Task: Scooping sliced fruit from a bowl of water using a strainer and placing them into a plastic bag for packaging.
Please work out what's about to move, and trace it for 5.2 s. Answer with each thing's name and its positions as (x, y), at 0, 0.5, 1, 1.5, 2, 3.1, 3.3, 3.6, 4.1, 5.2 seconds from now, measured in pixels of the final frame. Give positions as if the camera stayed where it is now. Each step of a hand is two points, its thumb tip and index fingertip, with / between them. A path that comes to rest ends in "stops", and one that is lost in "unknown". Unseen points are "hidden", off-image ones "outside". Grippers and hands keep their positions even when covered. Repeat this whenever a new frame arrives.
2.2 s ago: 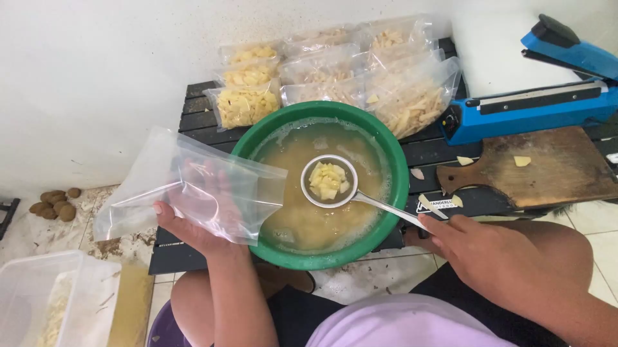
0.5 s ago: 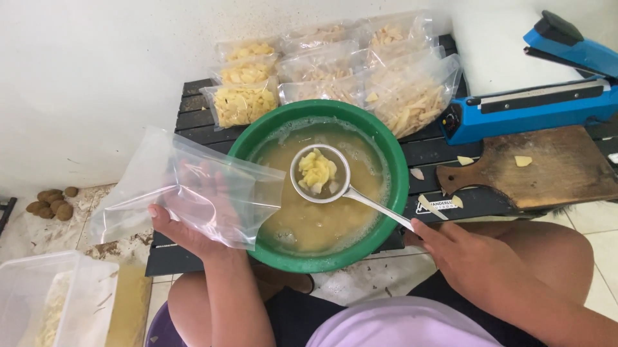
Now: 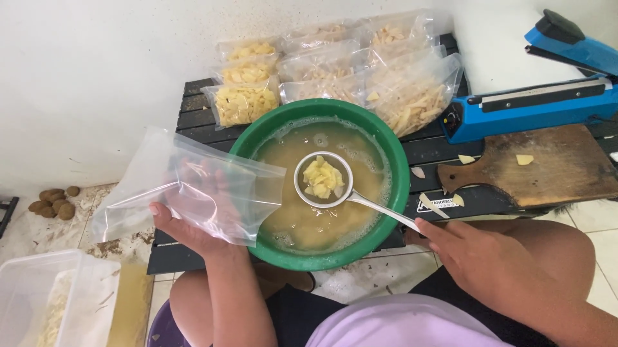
long-handled metal strainer: (352, 196) (350, 183) (351, 180) (351, 181) (350, 181) (350, 180) (351, 184) (357, 185) (355, 188) (353, 190)
scoop of yellow fruit slices: (323, 178) (319, 158) (321, 152) (320, 152) (320, 152) (319, 154) (321, 159) (327, 159) (325, 161) (323, 164)
left hand: (158, 202)/(171, 167) (158, 203)/(173, 176) (159, 203)/(175, 164) (159, 204)/(173, 166) (160, 204)/(168, 169) (159, 202)/(171, 184) (154, 204)/(168, 182) (152, 204)/(164, 176) (156, 204)/(170, 182) (159, 206)/(171, 189)
right hand: (437, 254)/(420, 219) (422, 251)/(411, 221) (418, 250)/(410, 220) (418, 250)/(411, 219) (419, 250)/(411, 220) (421, 248)/(412, 219) (424, 250)/(415, 222) (422, 254)/(416, 226) (421, 260)/(414, 230) (422, 260)/(413, 232)

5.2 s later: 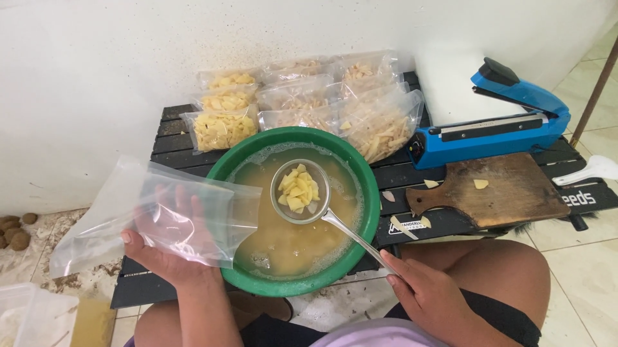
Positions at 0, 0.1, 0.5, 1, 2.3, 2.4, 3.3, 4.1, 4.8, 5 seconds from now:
long-handled metal strainer: (327, 214) (326, 214) (326, 214) (325, 214) (325, 219) (327, 222) (330, 227) (327, 219) (341, 195) (337, 202)
scoop of yellow fruit slices: (298, 189) (297, 189) (296, 189) (295, 190) (296, 197) (297, 200) (302, 215) (299, 202) (313, 169) (310, 178)
right hand: (393, 281)/(384, 253) (393, 281)/(384, 252) (393, 280)/(383, 250) (393, 279)/(382, 250) (396, 281)/(385, 250) (400, 282)/(388, 249) (409, 272)/(394, 244) (403, 275)/(388, 244) (405, 263)/(396, 235) (398, 265)/(389, 237)

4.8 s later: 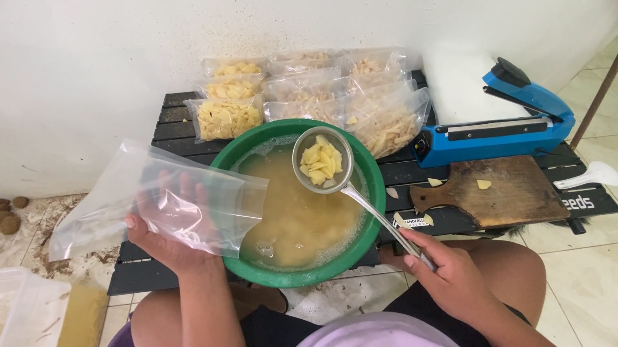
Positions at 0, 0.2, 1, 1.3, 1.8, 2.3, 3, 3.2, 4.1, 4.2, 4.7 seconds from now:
long-handled metal strainer: (348, 188) (343, 195) (339, 198) (343, 192) (340, 195) (342, 193) (338, 196) (338, 198) (343, 194) (346, 187) (339, 197)
scoop of yellow fruit slices: (321, 161) (317, 170) (313, 181) (317, 173) (316, 177) (317, 176) (314, 179) (312, 182) (317, 178) (319, 169) (314, 181)
right hand: (410, 258)/(401, 230) (403, 260)/(394, 232) (404, 259)/(395, 232) (411, 255)/(403, 231) (403, 259)/(397, 230) (410, 253)/(398, 225) (408, 255)/(396, 228) (407, 255)/(396, 228) (416, 251)/(406, 227) (419, 249)/(410, 225) (411, 255)/(402, 230)

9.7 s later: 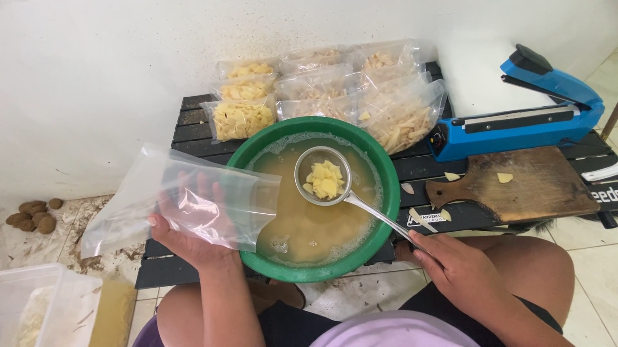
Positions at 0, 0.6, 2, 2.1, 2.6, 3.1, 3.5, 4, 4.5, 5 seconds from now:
clear plastic bag: (183, 201) (183, 201) (191, 190) (184, 182) (171, 185) (177, 183) (176, 177) (194, 183) (216, 185) (224, 183)
long-handled metal strainer: (349, 196) (349, 196) (205, 191) (187, 188) (176, 189) (186, 184) (194, 160) (232, 180) (238, 189) (242, 183)
scoop of yellow fruit slices: (323, 180) (324, 180) (170, 187) (155, 182) (147, 189) (155, 195) (140, 197) (156, 225) (183, 214) (189, 207)
left hand: (157, 214)/(168, 193) (156, 214)/(167, 193) (161, 211)/(175, 167) (172, 204)/(184, 168) (201, 201)/(210, 185) (213, 204)/(194, 168) (217, 217)/(182, 172) (106, 246)/(133, 174) (167, 219)/(173, 189) (172, 215)/(180, 185)
right hand: (419, 258)/(413, 232) (418, 258)/(412, 232) (294, 212)/(278, 202) (275, 206)/(258, 198) (287, 207)/(256, 199) (297, 209)/(261, 196) (300, 196)/(272, 185) (339, 217)/(317, 204) (337, 222)/(307, 208) (334, 215)/(312, 205)

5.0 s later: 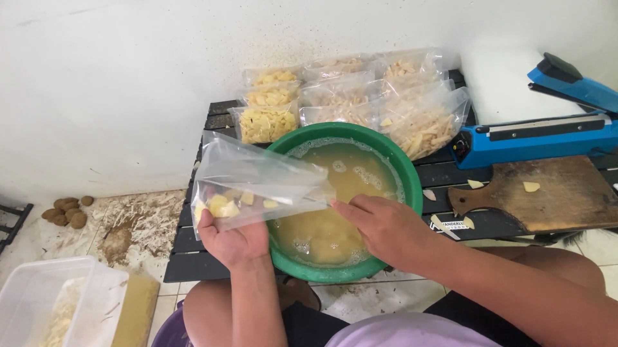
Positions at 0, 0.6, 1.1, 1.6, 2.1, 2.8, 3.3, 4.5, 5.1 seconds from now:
clear plastic bag: (251, 183) (252, 179) (254, 182) (260, 187) (273, 191) (234, 190) (232, 201) (241, 193) (241, 193)
long-handled metal strainer: (270, 183) (292, 171) (388, 173) (378, 197) (377, 190) hidden hidden (373, 196) (361, 216)
scoop of yellow fruit slices: (219, 205) (214, 206) (211, 209) (216, 204) (226, 200) (223, 202) (201, 214) stops
left hand: (204, 212)/(211, 184) (192, 213)/(205, 178) (178, 223)/(207, 194) (172, 231)/(215, 176) (186, 220)/(224, 179) (205, 229)/(237, 163) (180, 231)/(209, 172) (191, 219)/(202, 195) (191, 218)/(200, 192)
right hand: (358, 217)/(337, 206) (394, 220)/(368, 200) (502, 229)/(484, 207) (458, 230)/(450, 217) (392, 195)/(388, 171) (235, 140)/(245, 153) (301, 229)/(267, 189) (464, 242)/(445, 212) (444, 242)/(422, 225)

